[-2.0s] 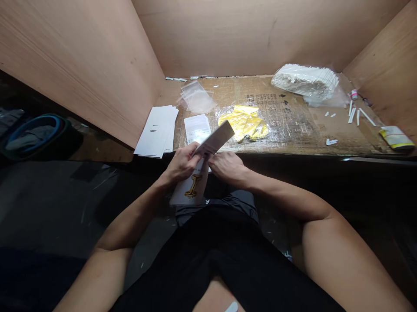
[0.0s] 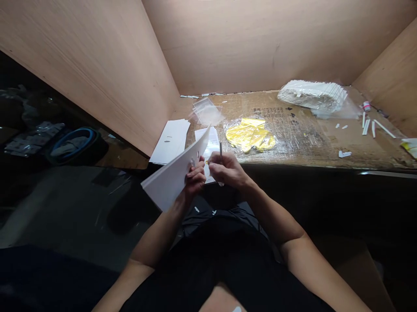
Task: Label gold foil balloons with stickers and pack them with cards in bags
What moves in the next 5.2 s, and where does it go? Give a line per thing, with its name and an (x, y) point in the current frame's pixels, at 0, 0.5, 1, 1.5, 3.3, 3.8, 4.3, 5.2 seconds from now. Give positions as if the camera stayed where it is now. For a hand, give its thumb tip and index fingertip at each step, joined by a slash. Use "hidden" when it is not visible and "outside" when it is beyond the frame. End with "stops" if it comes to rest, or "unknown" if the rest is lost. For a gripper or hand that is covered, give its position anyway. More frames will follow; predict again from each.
stack of printed cards: (179, 172) (180, 152) (174, 139) (169, 141) stops
stack of printed cards: (211, 146) (211, 146) (211, 146) (206, 151) (111, 162) (116, 163) (127, 156) (169, 125)
thin metal tool: (221, 153) (243, 167) (239, 168) (230, 163) (206, 188) (212, 190) (214, 189) hidden
left hand: (196, 157)/(199, 164) (174, 140)/(178, 141) (184, 130)/(176, 132) (208, 158)/(198, 157) (134, 156)/(121, 160) (132, 153)/(116, 157) unknown
right hand: (207, 163)/(211, 169) (224, 177)/(229, 187) (232, 172)/(241, 183) (220, 167)/(224, 162) (203, 197)/(205, 195) (210, 199)/(211, 197) (211, 195)/(212, 195) (206, 129)/(209, 130)

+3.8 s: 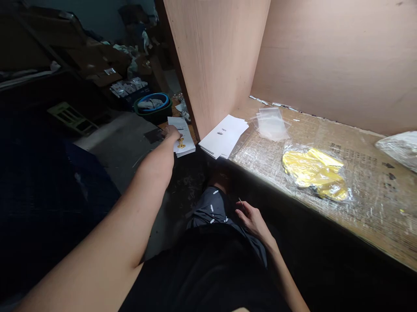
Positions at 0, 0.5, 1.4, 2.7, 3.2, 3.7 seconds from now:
stack of printed cards: (182, 135) (202, 135) (274, 136) (269, 178) (240, 180) (251, 177)
thin metal tool: (241, 202) (245, 202) hidden (257, 182) (271, 169) hidden
right hand: (236, 209)/(235, 207) (240, 207)/(238, 206) (275, 143)/(275, 145) (262, 189)/(262, 192) (261, 173)/(260, 177) (251, 183)/(250, 187)

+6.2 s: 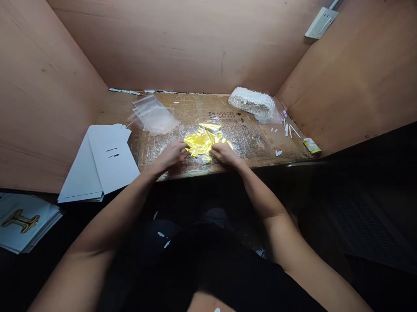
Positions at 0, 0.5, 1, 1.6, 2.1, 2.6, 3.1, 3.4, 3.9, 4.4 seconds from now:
stack of gold foil balloons: (206, 141) (215, 148) (216, 148) (215, 148) (216, 149) (222, 153) (217, 154) (218, 157) (232, 171) (228, 126)
clear plastic balloon wrapper: (208, 145) (218, 151) (222, 150) (229, 153) (226, 152) (238, 166) (219, 158) (218, 159) (226, 174) (211, 116)
left hand: (186, 155)/(187, 153) (211, 155)/(208, 159) (209, 161)/(203, 144) (210, 166)/(204, 159) (220, 145)/(217, 146) (222, 142)/(220, 146) (203, 137)/(198, 137) (210, 141)/(204, 144) (220, 151)/(211, 152) (179, 104)/(178, 112)
right hand: (209, 153)/(216, 156) (215, 157)/(220, 158) (236, 155)/(232, 155) (271, 153)/(267, 153) (239, 146)/(238, 149) (271, 166)/(266, 164) (235, 160)/(241, 162) (235, 160)/(242, 160) (243, 168)/(243, 171) (251, 131)/(245, 135)

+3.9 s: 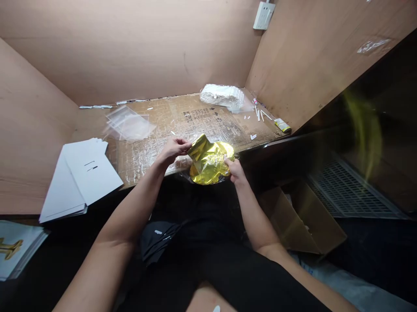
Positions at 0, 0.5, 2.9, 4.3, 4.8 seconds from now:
stack of gold foil balloons: (210, 160) (194, 118) (204, 133) stops
clear plastic balloon wrapper: (206, 165) (175, 112) hidden hidden hidden
yellow label roll: (282, 126) (282, 126) hidden (272, 125) (272, 125)
left hand: (194, 143)/(187, 146) (140, 105)/(141, 113) (217, 184)/(218, 185) (230, 154)/(235, 153) (235, 156)/(236, 154)
right hand: (221, 156)/(222, 159) (215, 119)/(213, 124) unknown

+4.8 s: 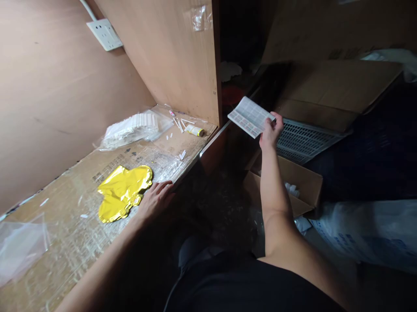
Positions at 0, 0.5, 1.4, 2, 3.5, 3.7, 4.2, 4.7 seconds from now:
sheet of stickers: hidden (196, 192) (183, 194) (183, 196) (181, 208) (179, 208) (169, 189) (165, 118)
strip of stickers: hidden hidden hidden hidden (179, 187) (186, 190) (211, 168) (232, 177)
left hand: (173, 192)/(174, 188) (176, 201)/(178, 180) (154, 195)/(162, 189) (152, 196)/(163, 192) (152, 204)/(159, 199) (155, 203)/(158, 204) (143, 193)/(149, 188) (154, 120)/(155, 119)

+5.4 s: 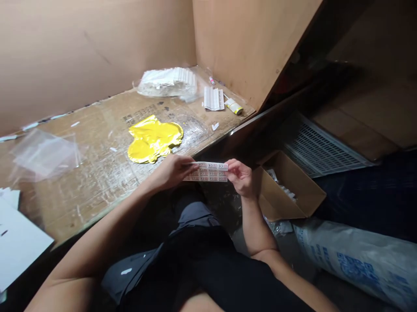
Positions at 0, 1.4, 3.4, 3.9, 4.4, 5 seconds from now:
stack of gold foil balloons: (154, 140) (154, 140) (153, 139) (131, 169) (109, 179) (117, 178)
strip of stickers: (208, 172) (135, 222) hidden hidden (117, 232) (120, 224)
left hand: (199, 170)/(197, 169) (126, 224)/(132, 202) unknown
right hand: (227, 173)/(229, 170) (139, 171)/(151, 163) (157, 129)/(167, 126) (149, 159)/(159, 149) (131, 177)/(137, 163) (148, 106)/(152, 110)

